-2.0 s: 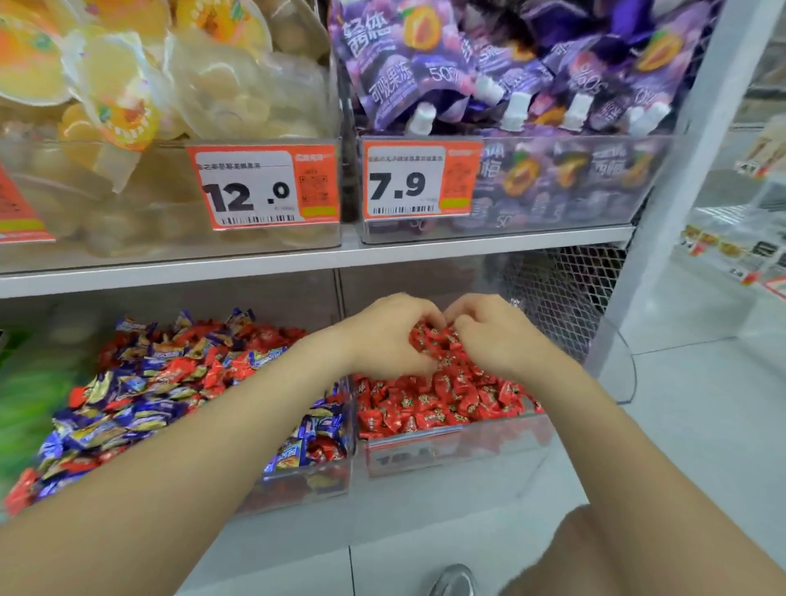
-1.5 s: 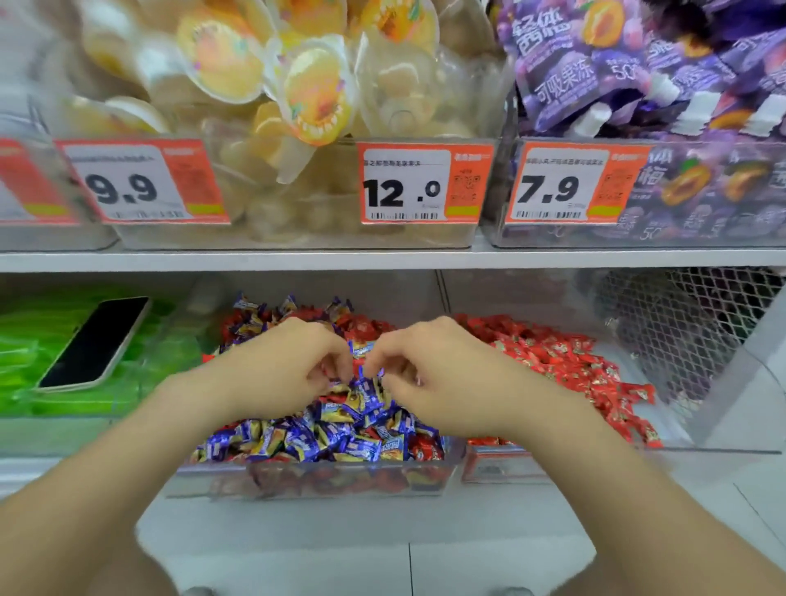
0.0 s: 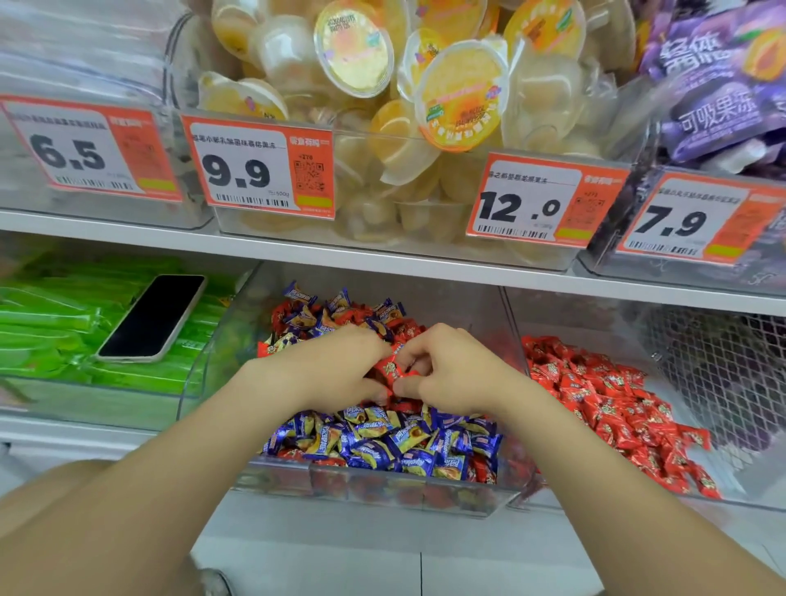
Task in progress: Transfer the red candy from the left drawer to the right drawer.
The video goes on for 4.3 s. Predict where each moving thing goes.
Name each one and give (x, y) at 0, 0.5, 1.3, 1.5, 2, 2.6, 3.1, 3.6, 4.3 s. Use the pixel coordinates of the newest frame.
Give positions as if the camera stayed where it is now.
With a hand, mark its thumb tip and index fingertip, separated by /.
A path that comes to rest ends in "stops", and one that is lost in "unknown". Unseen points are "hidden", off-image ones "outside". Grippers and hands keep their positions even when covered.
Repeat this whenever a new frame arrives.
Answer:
handful of red candies: (393, 370) (403, 373) (419, 379) (429, 347) (447, 334) (436, 350) (427, 362) (458, 344) (630, 383)
handful of red candies: hidden (378, 396) (361, 323) (363, 327) hidden hidden hidden (385, 343) (615, 393)
left hand: (389, 390)/(371, 379) (380, 414)/(375, 389) (359, 325)/(371, 327) (386, 318)/(351, 344) (391, 375)/(383, 355) (354, 314)/(360, 321) (370, 342)/(380, 351) (432, 333)/(420, 356) (626, 412)/(633, 376)
right hand: (391, 384)/(401, 380) (413, 382)/(430, 407) (401, 395)/(420, 403) (415, 350)/(436, 368) (426, 328)/(419, 345) (428, 380)/(434, 372) (434, 371)/(422, 362) (424, 356)/(414, 338) (625, 404)/(594, 370)

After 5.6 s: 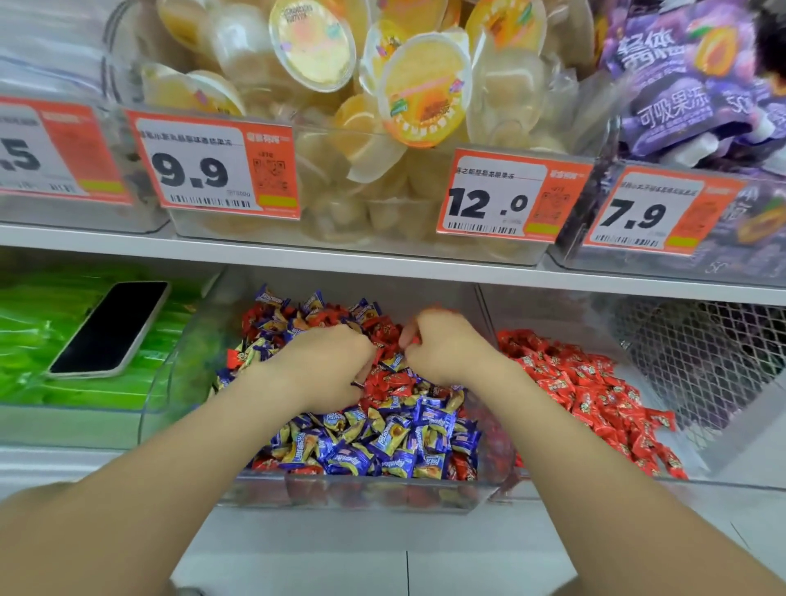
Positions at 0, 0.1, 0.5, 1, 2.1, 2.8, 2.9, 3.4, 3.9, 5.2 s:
handful of red candies: (414, 340) (414, 342) (411, 341) (405, 339) (394, 372) (514, 361) (572, 341) (607, 385) hidden hidden
handful of red candies: hidden hidden (369, 394) (360, 355) (349, 382) (398, 367) (446, 373) (564, 368) hidden hidden
left hand: (358, 384)/(360, 377) (346, 374)/(368, 377) (370, 420)/(389, 385) (379, 360)/(369, 367) (369, 394)/(380, 382) (436, 372)/(431, 381) (482, 385)/(479, 397) (583, 389)/(594, 364) (421, 474)/(425, 422) (414, 421)/(409, 393)
right hand: (420, 347)/(407, 349) (424, 348)/(399, 353) (394, 397)/(384, 379) (420, 329)/(436, 350) (380, 391)/(387, 392) (492, 323)/(485, 355) (532, 334)/(525, 353) (619, 363)/(595, 366) (465, 438)/(437, 410) (448, 366)/(444, 362)

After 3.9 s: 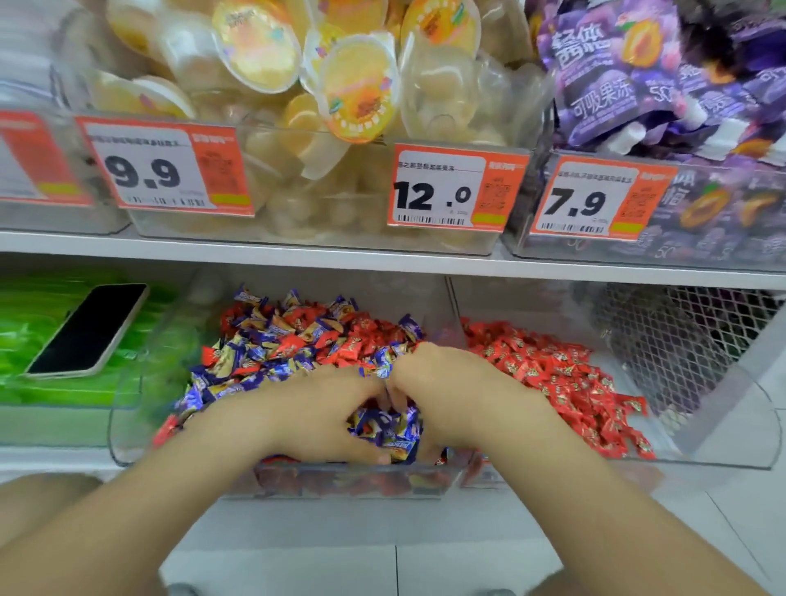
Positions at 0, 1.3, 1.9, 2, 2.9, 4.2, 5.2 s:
handful of red candies: hidden hidden hidden hidden hidden (318, 383) (344, 332)
left hand: (387, 460)/(394, 411) (379, 410)/(375, 383) (361, 436)/(359, 426) (351, 413)/(345, 404) (259, 434)/(261, 366) (263, 448)/(272, 395) (330, 402)/(329, 337)
right hand: (431, 425)/(405, 399) (409, 355)/(403, 351) (420, 386)/(389, 390) (393, 439)/(369, 440) (283, 405)/(269, 364) (297, 400)/(296, 393) (313, 342)/(330, 331)

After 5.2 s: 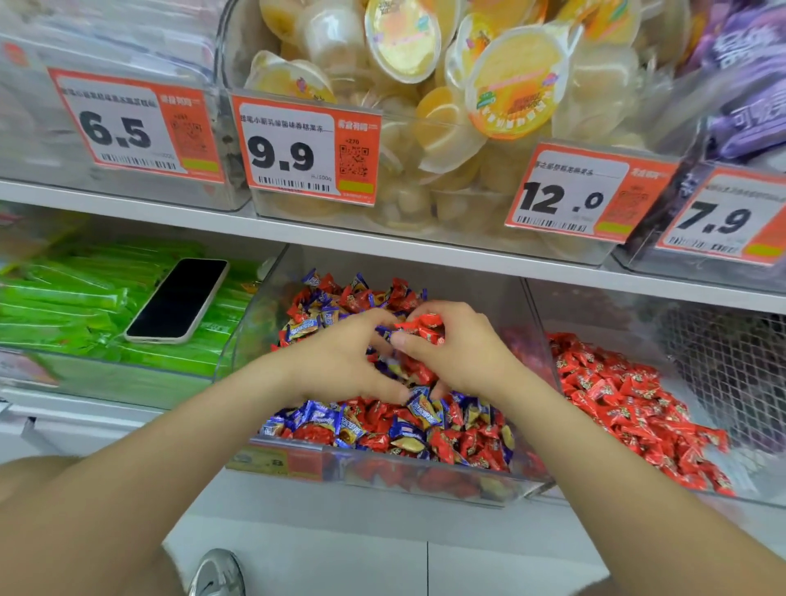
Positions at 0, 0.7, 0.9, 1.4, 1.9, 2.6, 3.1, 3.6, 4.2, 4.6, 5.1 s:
handful of red candies: (424, 328) (467, 327) (463, 335) (584, 351) (642, 403) hidden hidden hidden hidden hidden hidden
red wrapped candy: hidden (399, 375) (426, 374) (516, 371) (606, 374) hidden hidden hidden hidden hidden hidden
handful of red candies: hidden hidden hidden hidden hidden hidden hidden (435, 405) (486, 345) (478, 341) (469, 335)
handful of red candies: hidden hidden hidden hidden hidden hidden hidden hidden hidden (387, 345) (410, 363)
left hand: (411, 396)/(408, 331) (408, 389)/(411, 368) (400, 344)/(420, 351) (503, 372)/(537, 355) (615, 376)/(626, 372) (520, 399)/(518, 407) (397, 447)/(396, 399) (382, 438)/(389, 400) (395, 443)/(389, 400) (392, 354)/(403, 342) (411, 369)/(406, 354)
right hand: (394, 335)/(407, 325) (448, 306)/(475, 341) (455, 300)/(448, 339) (566, 361)/(574, 339) (628, 422)/(602, 379) (567, 376)/(534, 374) (474, 433)/(466, 406) (444, 415)/(455, 416) (472, 347)/(466, 365) (425, 376)/(436, 354) (452, 334)/(478, 364)

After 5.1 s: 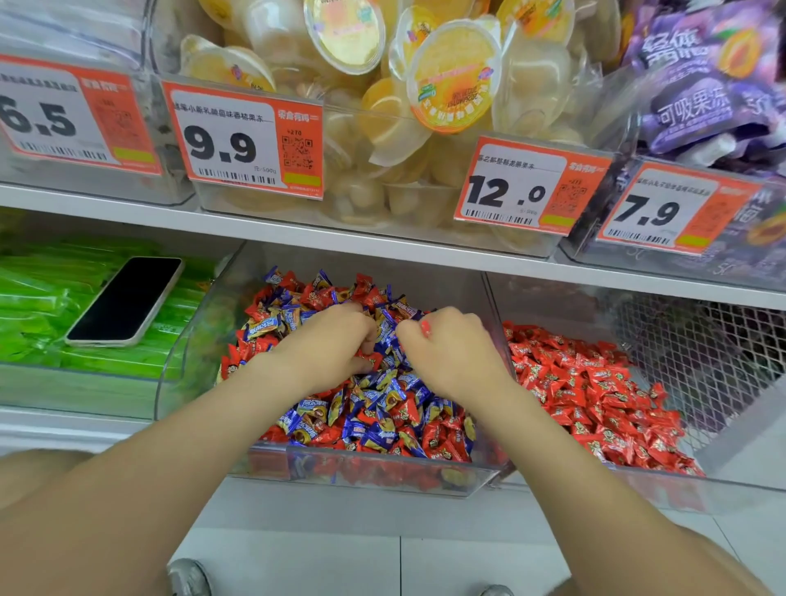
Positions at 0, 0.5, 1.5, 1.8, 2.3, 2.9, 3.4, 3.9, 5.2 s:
handful of red candies: (425, 328) (392, 331) (367, 313) (389, 318) (572, 323) (612, 412) hidden hidden hidden
handful of red candies: (372, 359) (355, 344) (323, 315) (325, 303) (442, 361) (591, 370) hidden hidden hidden
left hand: (374, 364)/(368, 350) (342, 291)/(321, 315) (325, 326)/(320, 314) (340, 299)/(326, 321) (458, 364)/(457, 376) (601, 393)/(610, 367) (467, 367)/(477, 365) (460, 461)/(466, 424) (319, 452)/(377, 366)
right hand: (411, 328)/(436, 357) (391, 322)/(375, 321) (352, 330)/(353, 310) (368, 307)/(369, 311) (533, 328)/(530, 320) (564, 446)/(556, 377) (539, 378)/(508, 378) (504, 337)/(478, 344) (371, 452)/(389, 412)

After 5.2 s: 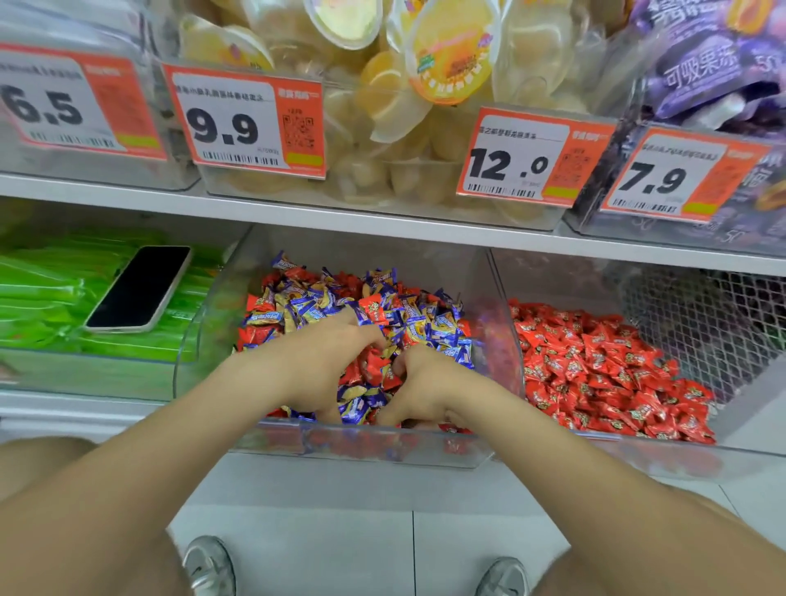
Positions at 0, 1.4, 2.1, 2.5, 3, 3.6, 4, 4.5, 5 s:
handful of red candies: hidden (430, 319) (434, 329) (435, 334) (424, 344) (419, 329) (429, 328) hidden hidden
handful of red candies: hidden hidden (368, 315) (360, 315) (349, 315) (353, 323) (356, 327) (360, 333) (354, 283)
left hand: (332, 428)/(385, 345) (304, 307)/(354, 300) (377, 311)/(352, 325) (371, 384)/(375, 369) (372, 303)/(332, 331) (374, 363)/(364, 357) (390, 376)/(389, 349) (375, 334)/(364, 331) (379, 287)/(364, 296)
right hand: (382, 428)/(398, 390) (440, 327)/(408, 321) (407, 396)/(415, 357) (438, 333)/(417, 347) (416, 361)/(428, 361) (415, 330)/(426, 331) (408, 334)/(423, 341) (408, 401)/(421, 400) (411, 340)/(417, 325)

